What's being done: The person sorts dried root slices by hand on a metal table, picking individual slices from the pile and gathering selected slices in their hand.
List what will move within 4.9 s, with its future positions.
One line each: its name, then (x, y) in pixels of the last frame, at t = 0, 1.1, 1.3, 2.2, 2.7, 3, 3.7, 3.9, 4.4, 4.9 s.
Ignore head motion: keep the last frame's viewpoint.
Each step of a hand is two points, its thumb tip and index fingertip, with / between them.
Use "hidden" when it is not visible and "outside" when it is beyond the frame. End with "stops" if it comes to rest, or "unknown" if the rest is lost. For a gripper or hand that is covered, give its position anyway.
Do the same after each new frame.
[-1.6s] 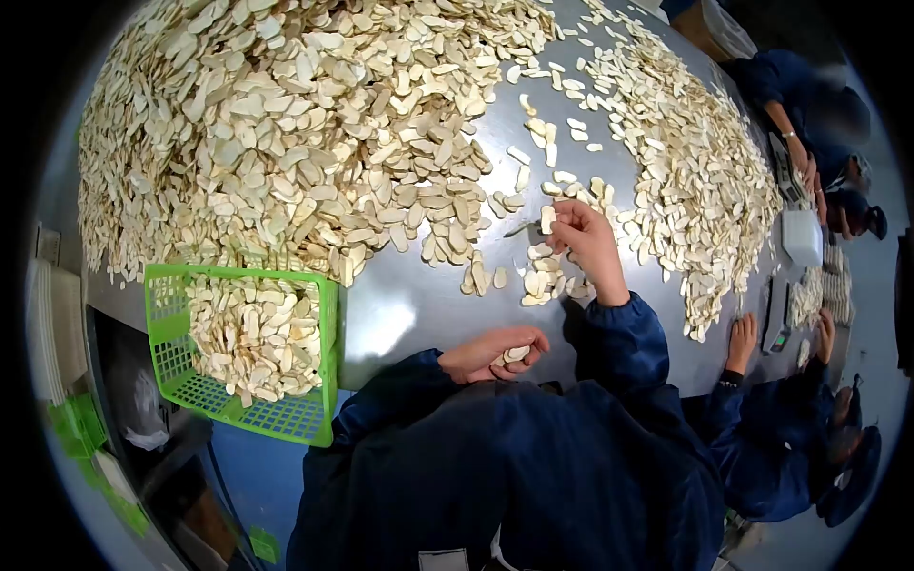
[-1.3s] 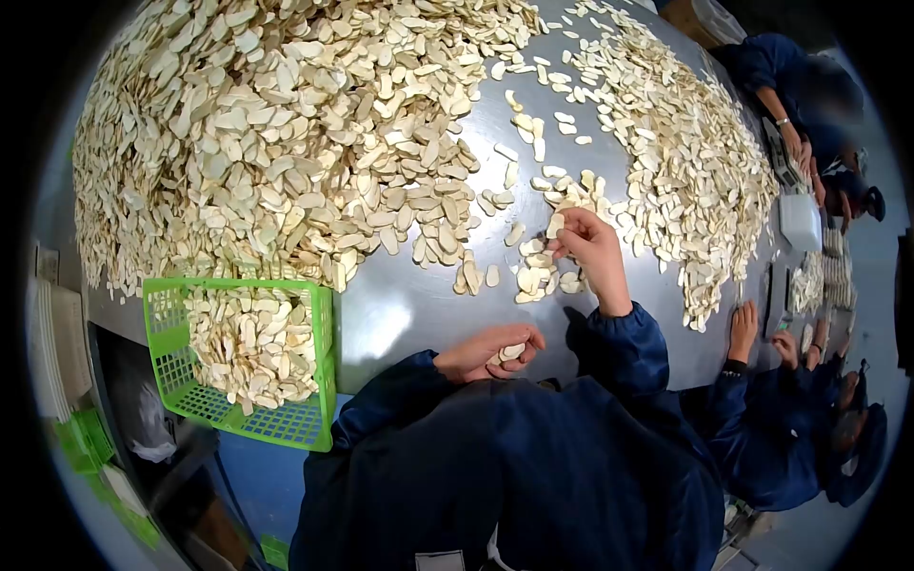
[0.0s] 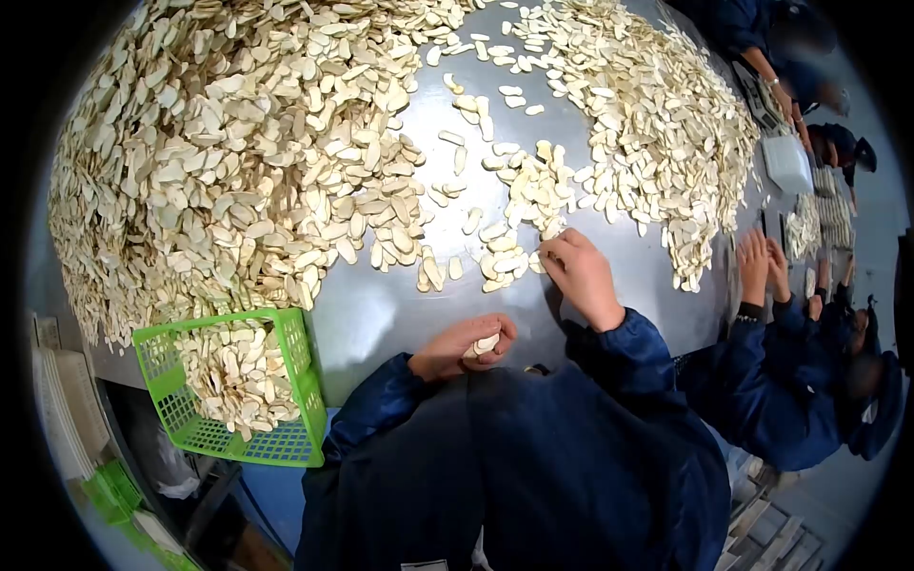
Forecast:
pale root slice: hidden hidden hidden (512, 267) (519, 243) (507, 312) (480, 359) hidden hidden hidden
left hand: (498, 324)/(512, 338) (501, 329)/(513, 345) (502, 328)/(515, 343) (501, 328)/(514, 346) (502, 329)/(516, 343) (490, 305)/(518, 344) (507, 336)/(506, 358) (503, 331)/(510, 354) (505, 334)/(512, 351) (504, 337)/(511, 361)
right hand: (550, 256)/(548, 249) (522, 272)/(523, 259) (529, 274)/(533, 265) (531, 261)/(530, 254) (524, 253)/(522, 240) (516, 324)/(505, 302) (573, 229)/(570, 218) (605, 224)/(606, 216) (554, 248)/(570, 249) (573, 235)/(578, 230)

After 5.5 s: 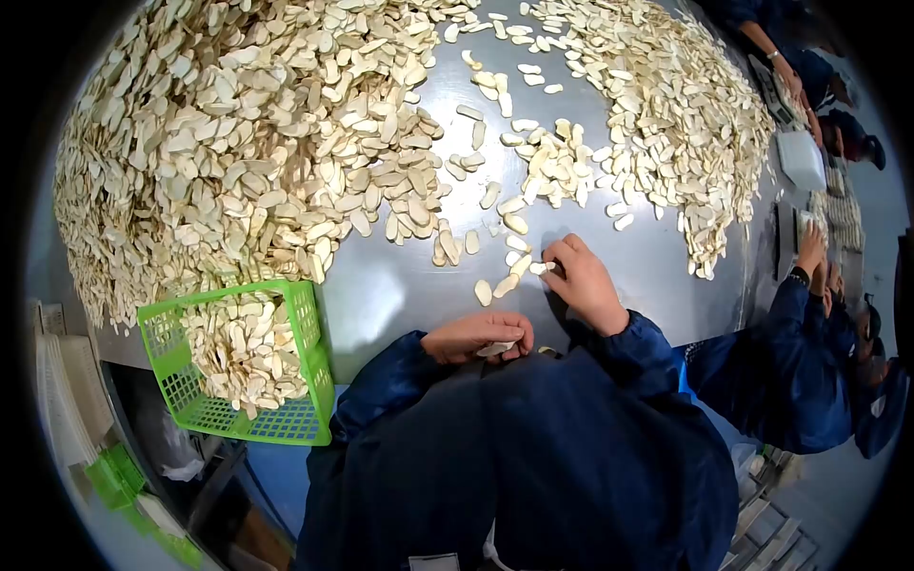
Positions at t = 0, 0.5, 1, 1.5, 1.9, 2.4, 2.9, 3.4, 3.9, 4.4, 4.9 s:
handful of dried root slices: (496, 348) (492, 350) (487, 346) (470, 340) (437, 339) (469, 337) (478, 324) (478, 322) (484, 328) (497, 323) (503, 328)
left hand: (523, 329)/(528, 346) (518, 333)/(524, 349) (504, 310)/(527, 334) (485, 310)/(497, 320) (433, 300)/(448, 305) (474, 303)/(487, 307) (484, 292)/(496, 294) (482, 289)/(498, 286) (491, 295)/(506, 302) (503, 291)/(522, 303) (511, 292)/(536, 303)
right hand: (549, 270)/(551, 256) (553, 252)/(559, 241) (525, 299)/(521, 279) (582, 249)/(585, 242) (483, 337)/(457, 305) (601, 244)/(598, 231) (570, 235)/(568, 234) (562, 233)/(564, 225) (595, 226)/(594, 209) (573, 188)/(583, 184) (578, 232)/(577, 218)

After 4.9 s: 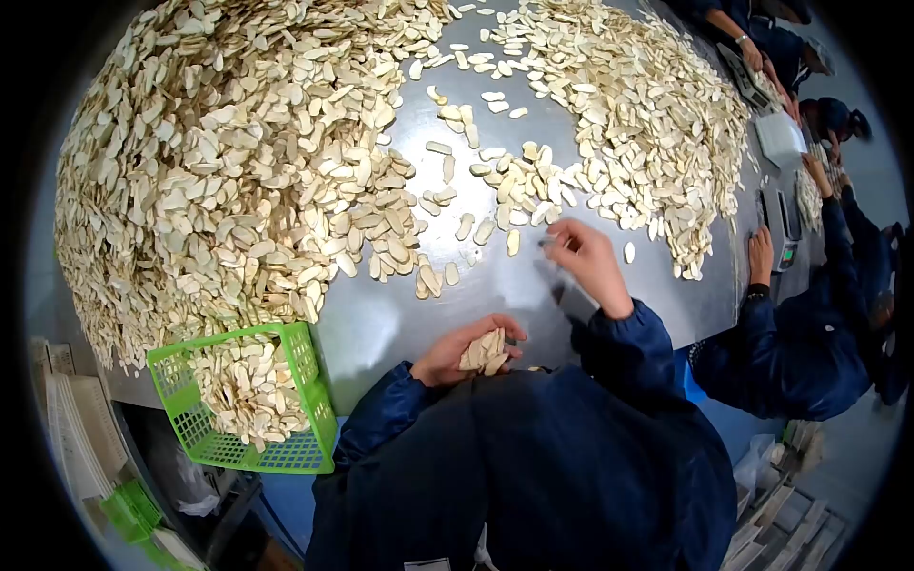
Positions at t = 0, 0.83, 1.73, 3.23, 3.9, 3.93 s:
left hand: (490, 318)/(515, 326) (495, 334)/(514, 348) stops
right hand: (550, 253)/(548, 239) (525, 194)/(531, 174) (539, 217)/(536, 225) (509, 196)/(519, 190) (508, 252)/(507, 237) (516, 231)/(515, 216)

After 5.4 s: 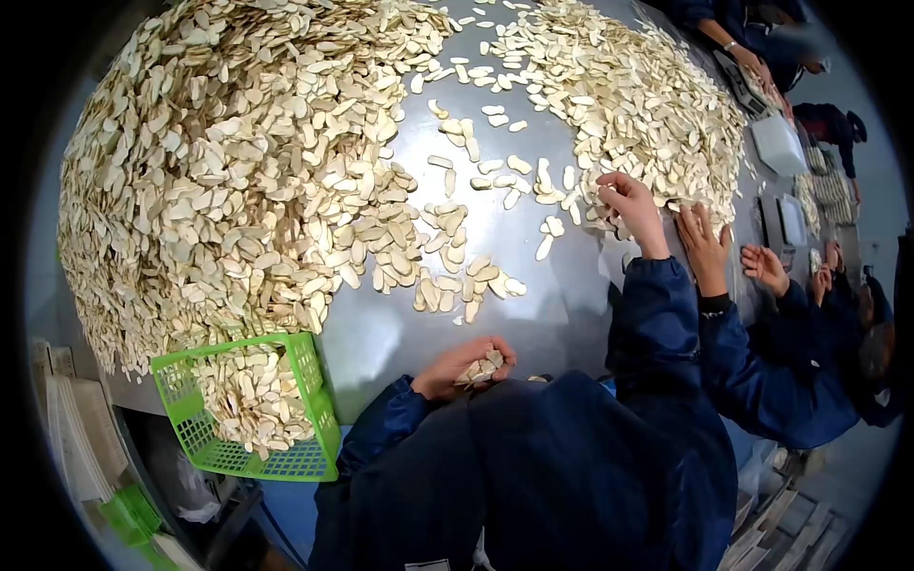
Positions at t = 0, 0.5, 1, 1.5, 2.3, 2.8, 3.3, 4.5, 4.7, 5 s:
pale root slice: hidden hidden hidden hidden (607, 227) (560, 321) (489, 364) hidden hidden hidden
right hand: (599, 188)/(595, 184) (583, 175)/(574, 166) (616, 223)/(612, 219) (567, 186)/(568, 188) (620, 228)/(612, 221) (569, 290)/(543, 291) (571, 225)/(574, 227) (500, 286)/(503, 271) (542, 248)/(543, 234) (526, 285)/(526, 272)

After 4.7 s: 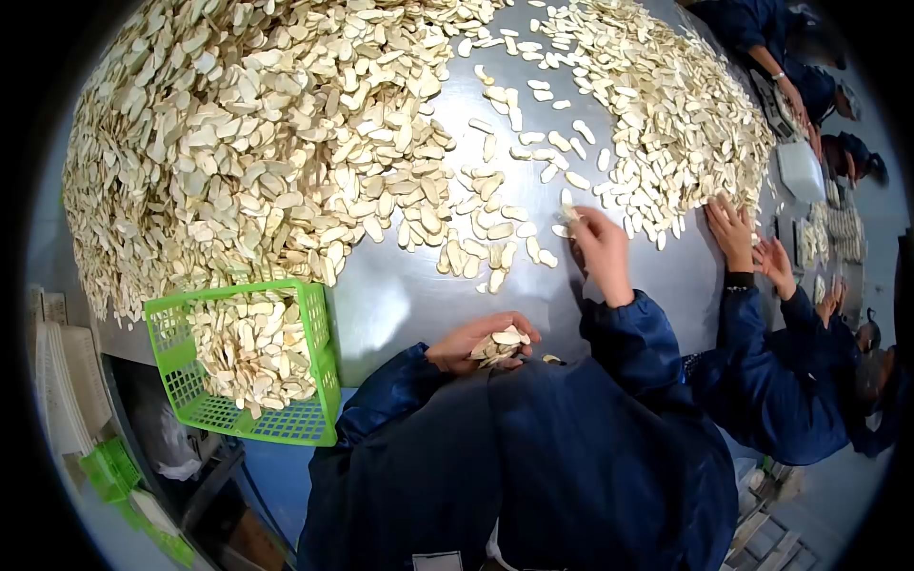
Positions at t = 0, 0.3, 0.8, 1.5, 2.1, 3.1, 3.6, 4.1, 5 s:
right hand: (576, 225)/(578, 212) (556, 260)/(557, 248) (526, 232)/(532, 225) (518, 254)/(515, 244) (457, 252)/(473, 245) (487, 284)/(492, 279) (677, 176)/(683, 170) (435, 263)/(417, 244) (450, 137)/(431, 132)

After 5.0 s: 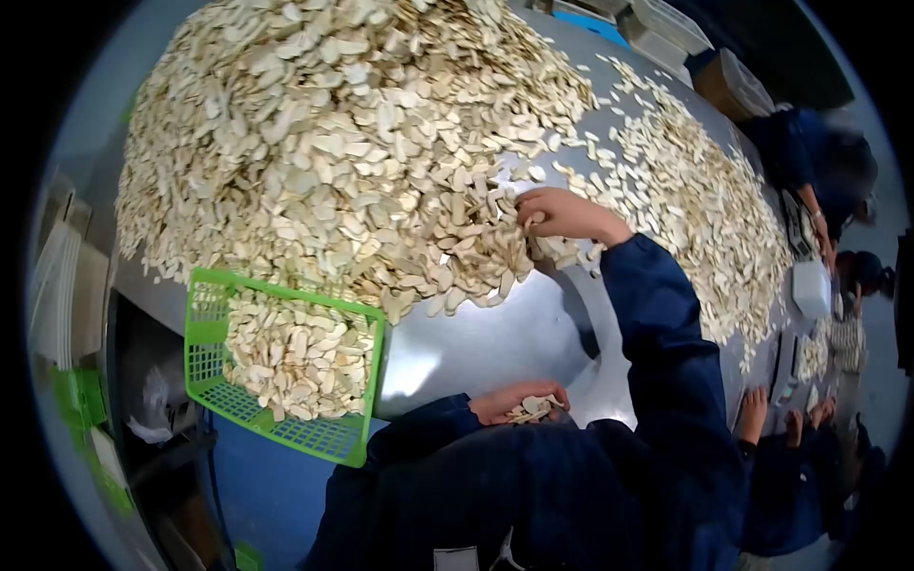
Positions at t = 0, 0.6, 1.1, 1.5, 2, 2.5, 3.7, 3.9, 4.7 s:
right hand: (537, 227)/(521, 217) (573, 313)/(560, 289) (527, 314)/(532, 278) (585, 313)/(588, 297) (604, 288)/(608, 288) (591, 345)/(589, 341) (570, 372)/(567, 362) (598, 322)/(605, 302) (586, 309)/(591, 310)

